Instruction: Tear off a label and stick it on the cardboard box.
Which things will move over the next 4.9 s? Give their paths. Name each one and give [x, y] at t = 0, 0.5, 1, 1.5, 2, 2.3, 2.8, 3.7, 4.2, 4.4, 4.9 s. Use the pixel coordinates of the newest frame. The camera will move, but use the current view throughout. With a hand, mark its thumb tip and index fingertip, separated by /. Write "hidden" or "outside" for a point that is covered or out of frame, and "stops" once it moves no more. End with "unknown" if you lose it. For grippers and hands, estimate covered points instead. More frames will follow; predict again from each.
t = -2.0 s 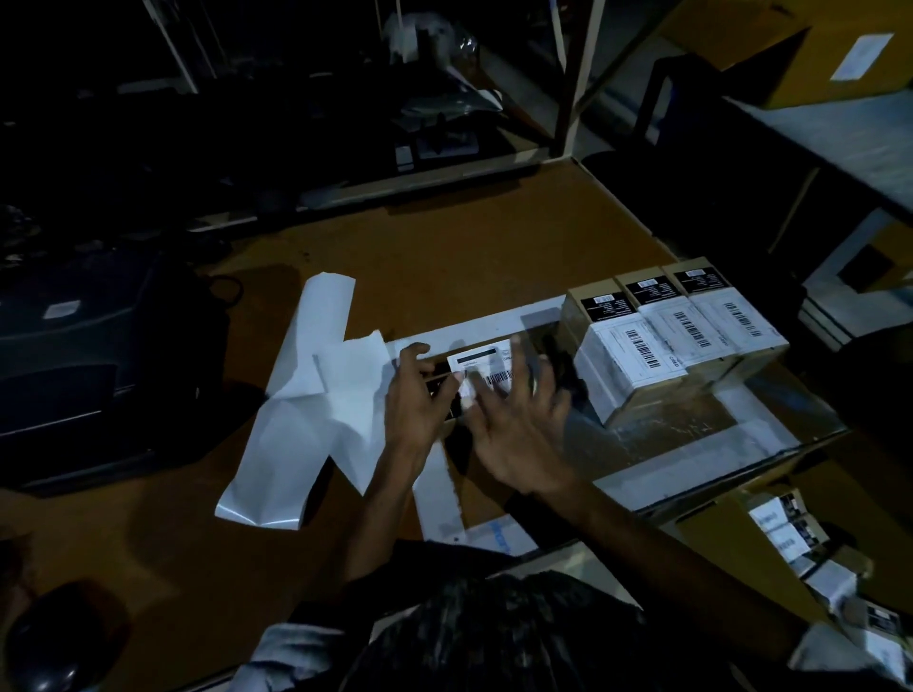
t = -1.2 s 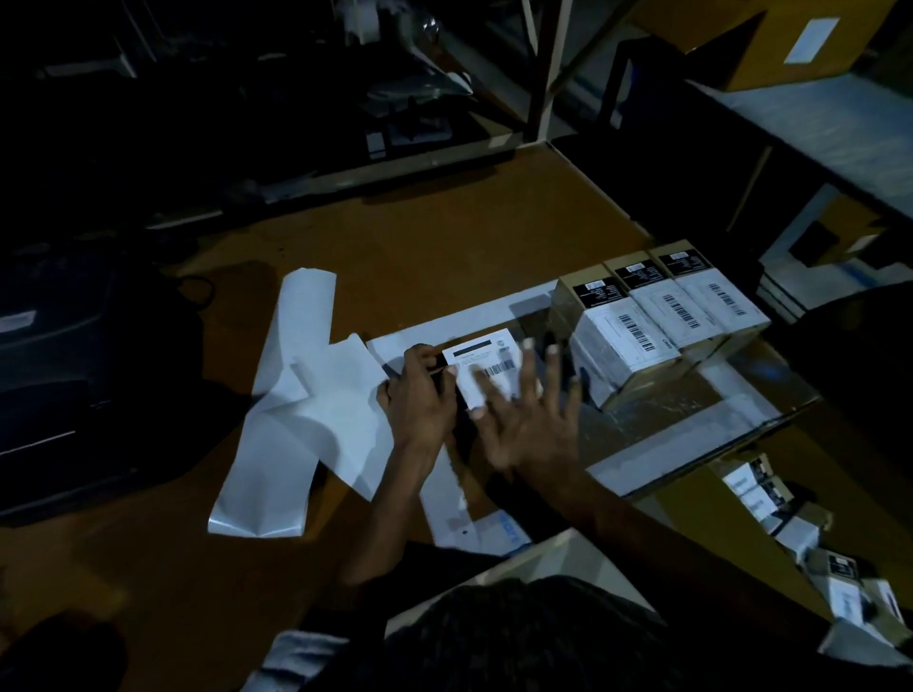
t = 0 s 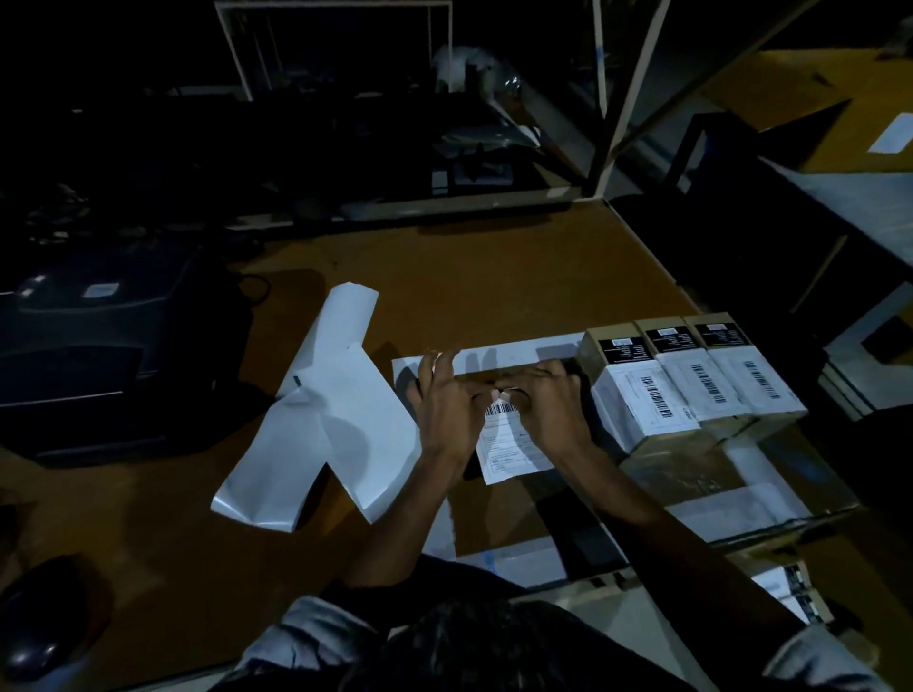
small cardboard box: [499, 410] [497, 413] [497, 411] [497, 412] [496, 411] [498, 413] [500, 418] [483, 374] [483, 379] [484, 382] [484, 387]
white barcode label: [508, 434] [511, 432] [511, 431] [508, 436] [504, 440] [512, 432] [512, 435] [490, 334] [491, 346] [489, 365] [492, 376]
left hand: [493, 383]/[483, 380] [480, 384]/[466, 386] [469, 381]/[465, 392] [463, 379]/[462, 383] [461, 382]/[460, 387] [458, 381]/[460, 396] [479, 466]/[481, 397] [481, 394]/[452, 302] [468, 399]/[480, 354] [465, 402]/[480, 365] [467, 401]/[483, 366]
right hand: [510, 391]/[495, 381] [509, 387]/[517, 388] [521, 384]/[517, 376] [501, 394]/[485, 392] [487, 388]/[485, 387] [529, 391]/[530, 392] [559, 450]/[537, 392] [504, 396]/[501, 344] [497, 403]/[497, 362] [500, 407]/[495, 361] [496, 406]/[499, 373]

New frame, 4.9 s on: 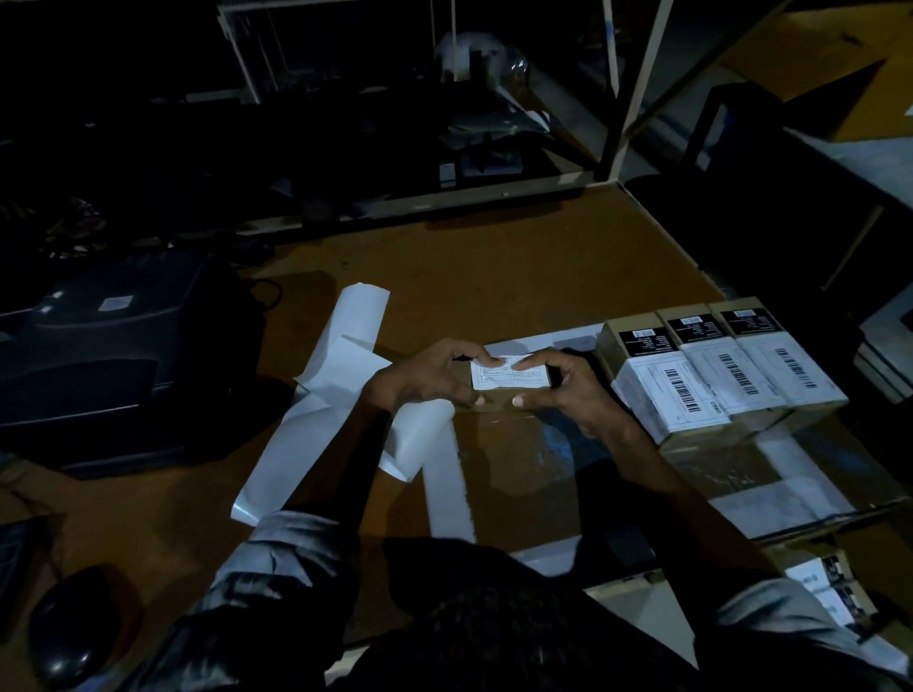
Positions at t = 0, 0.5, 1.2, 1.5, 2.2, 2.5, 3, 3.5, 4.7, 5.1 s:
left hand: [483, 401]/[498, 364] [478, 413]/[482, 403] [516, 378]/[502, 356] [508, 357]/[501, 351] [505, 355]/[501, 360] [475, 347]/[477, 359] [471, 340]/[470, 351] [471, 348]/[470, 345] [510, 378]/[491, 358] [506, 386]/[493, 353]
right hand: [513, 405]/[514, 371] [517, 405]/[545, 395] [523, 378]/[534, 351] [525, 379]/[532, 348] [510, 373]/[536, 326] [477, 405]/[486, 359] [498, 390]/[511, 350] [526, 385]/[546, 349] [515, 372]/[531, 350] [523, 390]/[528, 350]

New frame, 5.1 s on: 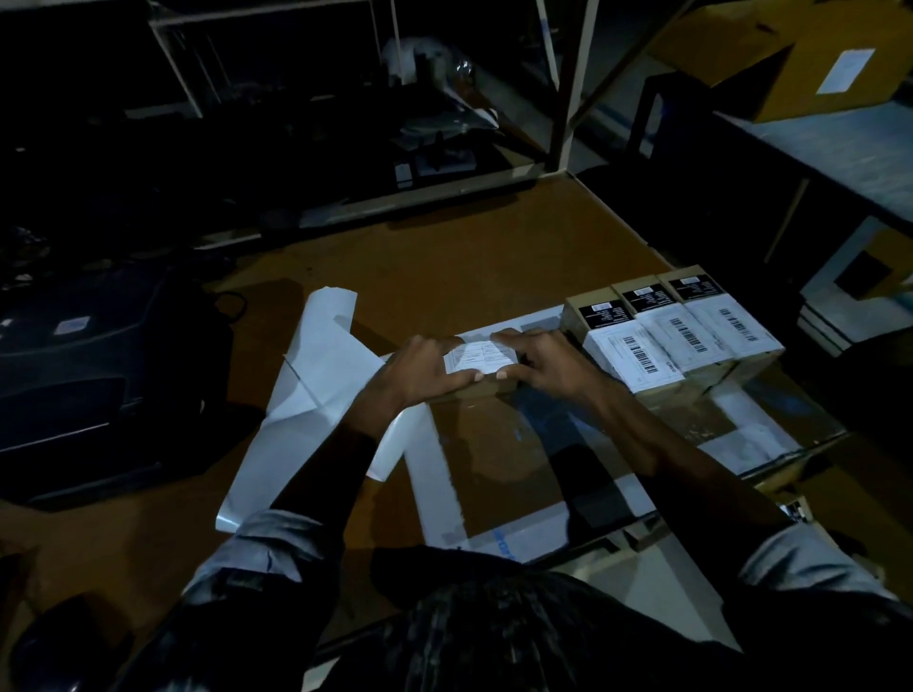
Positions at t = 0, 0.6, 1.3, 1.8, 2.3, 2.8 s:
small cardboard box: [476, 368] [476, 366] [477, 379] [511, 401] [543, 398] [559, 381]
white barcode label: [481, 357] [481, 357] [486, 374] [519, 405] [551, 408] [563, 389]
left hand: [479, 370]/[464, 341] [476, 375]/[460, 342] [468, 400]/[469, 352] [477, 405]/[509, 371] [511, 431]/[489, 380] [539, 413]/[529, 367]
right hand: [495, 372]/[496, 334] [491, 373]/[494, 331] [509, 392]/[496, 355] [502, 418]/[616, 340] [547, 452]/[569, 404] [574, 437]/[574, 390]

